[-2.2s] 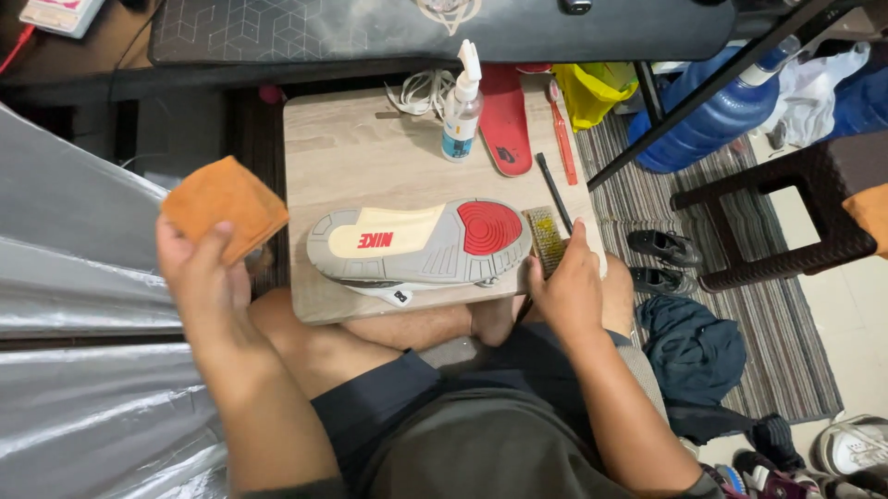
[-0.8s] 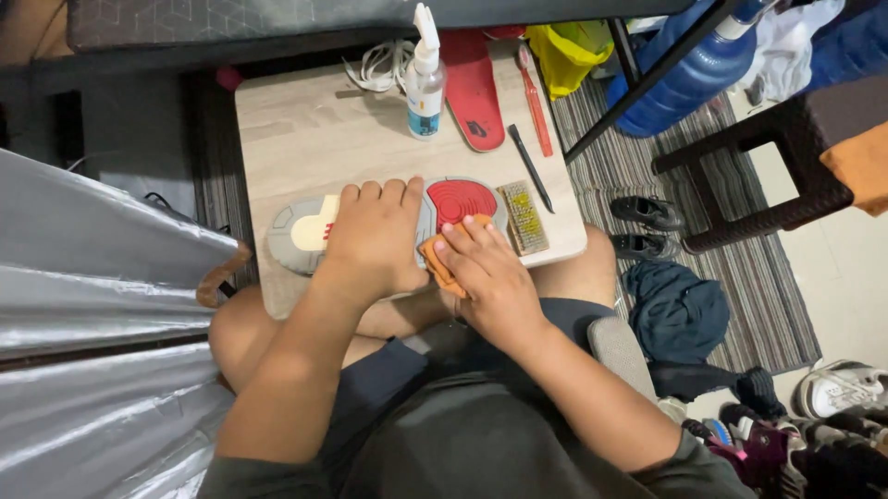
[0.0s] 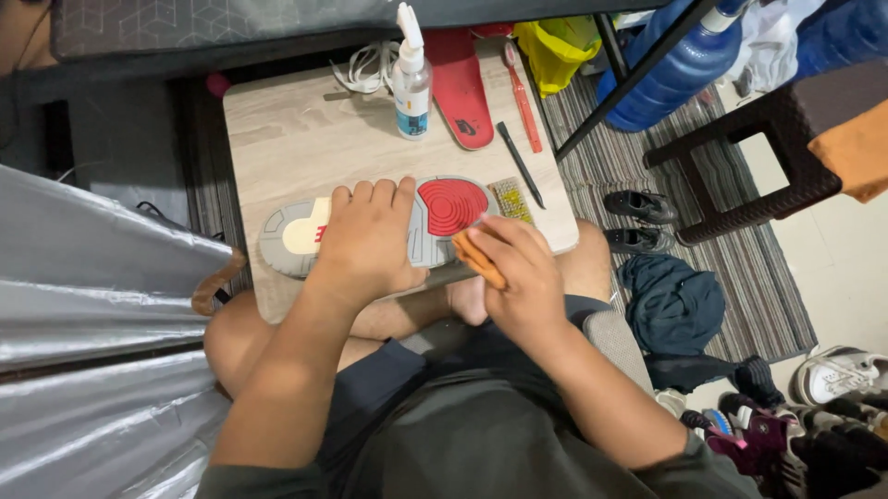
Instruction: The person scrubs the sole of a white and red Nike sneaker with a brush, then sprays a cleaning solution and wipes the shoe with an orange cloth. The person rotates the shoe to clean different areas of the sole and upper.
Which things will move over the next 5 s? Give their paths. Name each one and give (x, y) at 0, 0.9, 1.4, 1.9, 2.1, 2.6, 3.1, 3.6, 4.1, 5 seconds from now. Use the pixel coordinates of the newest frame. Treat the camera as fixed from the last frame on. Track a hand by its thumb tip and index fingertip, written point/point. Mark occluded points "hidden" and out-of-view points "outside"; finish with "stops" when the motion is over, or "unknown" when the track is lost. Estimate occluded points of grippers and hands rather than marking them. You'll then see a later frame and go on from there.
orange cloth: (479, 259) (450, 251) (455, 287) (448, 265) (446, 253) (433, 263) (435, 248) (443, 319) (424, 251) (460, 318)
right hand: (470, 249)/(466, 230) (433, 248)/(436, 218) (434, 289)/(436, 283) (442, 283)/(427, 251) (437, 263)/(432, 248) (419, 269)/(429, 257) (426, 250)/(430, 239) (422, 315)/(430, 307) (423, 251)/(409, 221) (468, 328)/(455, 296)

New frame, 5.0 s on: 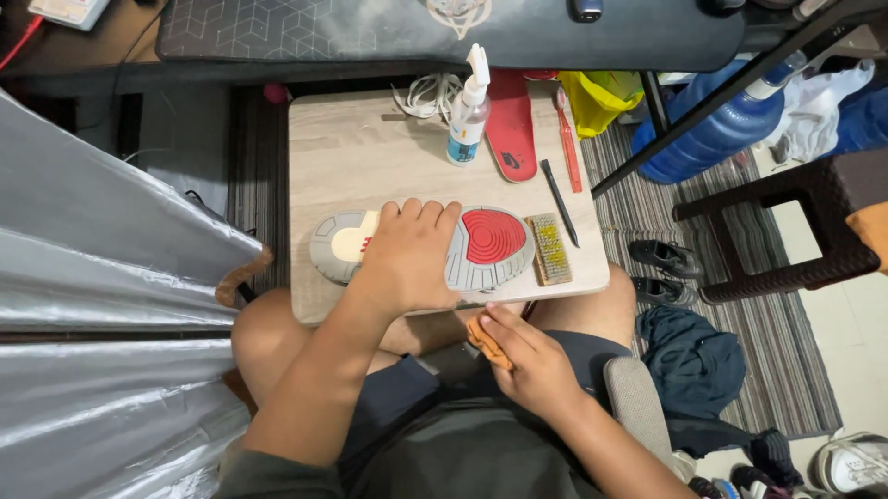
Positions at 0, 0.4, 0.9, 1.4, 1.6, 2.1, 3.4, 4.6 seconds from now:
orange cloth: (488, 341) (482, 285) (487, 302) (470, 285) (474, 285) (511, 304) (477, 287) (523, 345)
left hand: (452, 291)/(452, 202) (452, 295)/(452, 202) (444, 293)/(454, 203) (454, 281)/(454, 206) (444, 291)/(455, 205) (450, 298)/(454, 205) (441, 284)/(455, 206) (520, 360)/(504, 280)
right hand: (494, 351)/(486, 318) (470, 298)/(480, 259) (471, 322)/(470, 292) (462, 301)/(455, 271) (464, 306)/(459, 279) (507, 309)/(498, 303) (462, 308)/(462, 288) (513, 349)/(523, 334)

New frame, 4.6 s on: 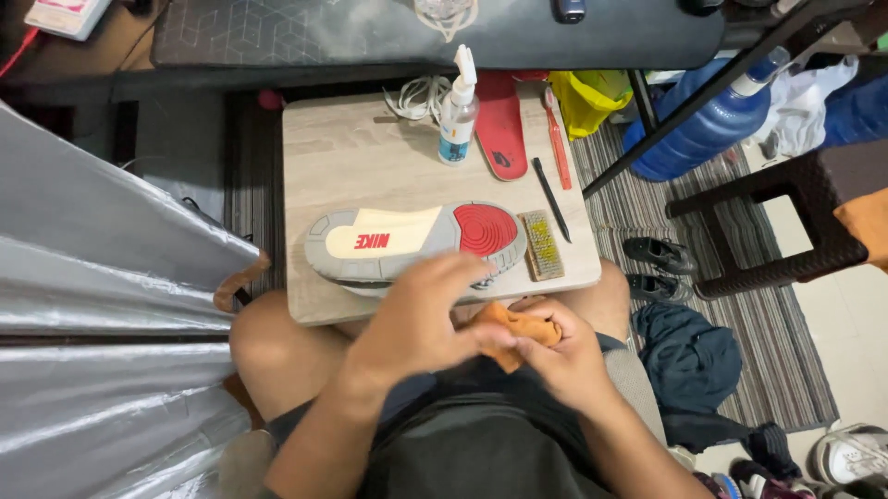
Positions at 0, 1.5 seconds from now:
orange cloth: (516, 333) (307, 143)
left hand: (513, 344)/(496, 268) (298, 161)/(292, 143)
right hand: (507, 339)/(517, 325) (586, 268)/(595, 254)

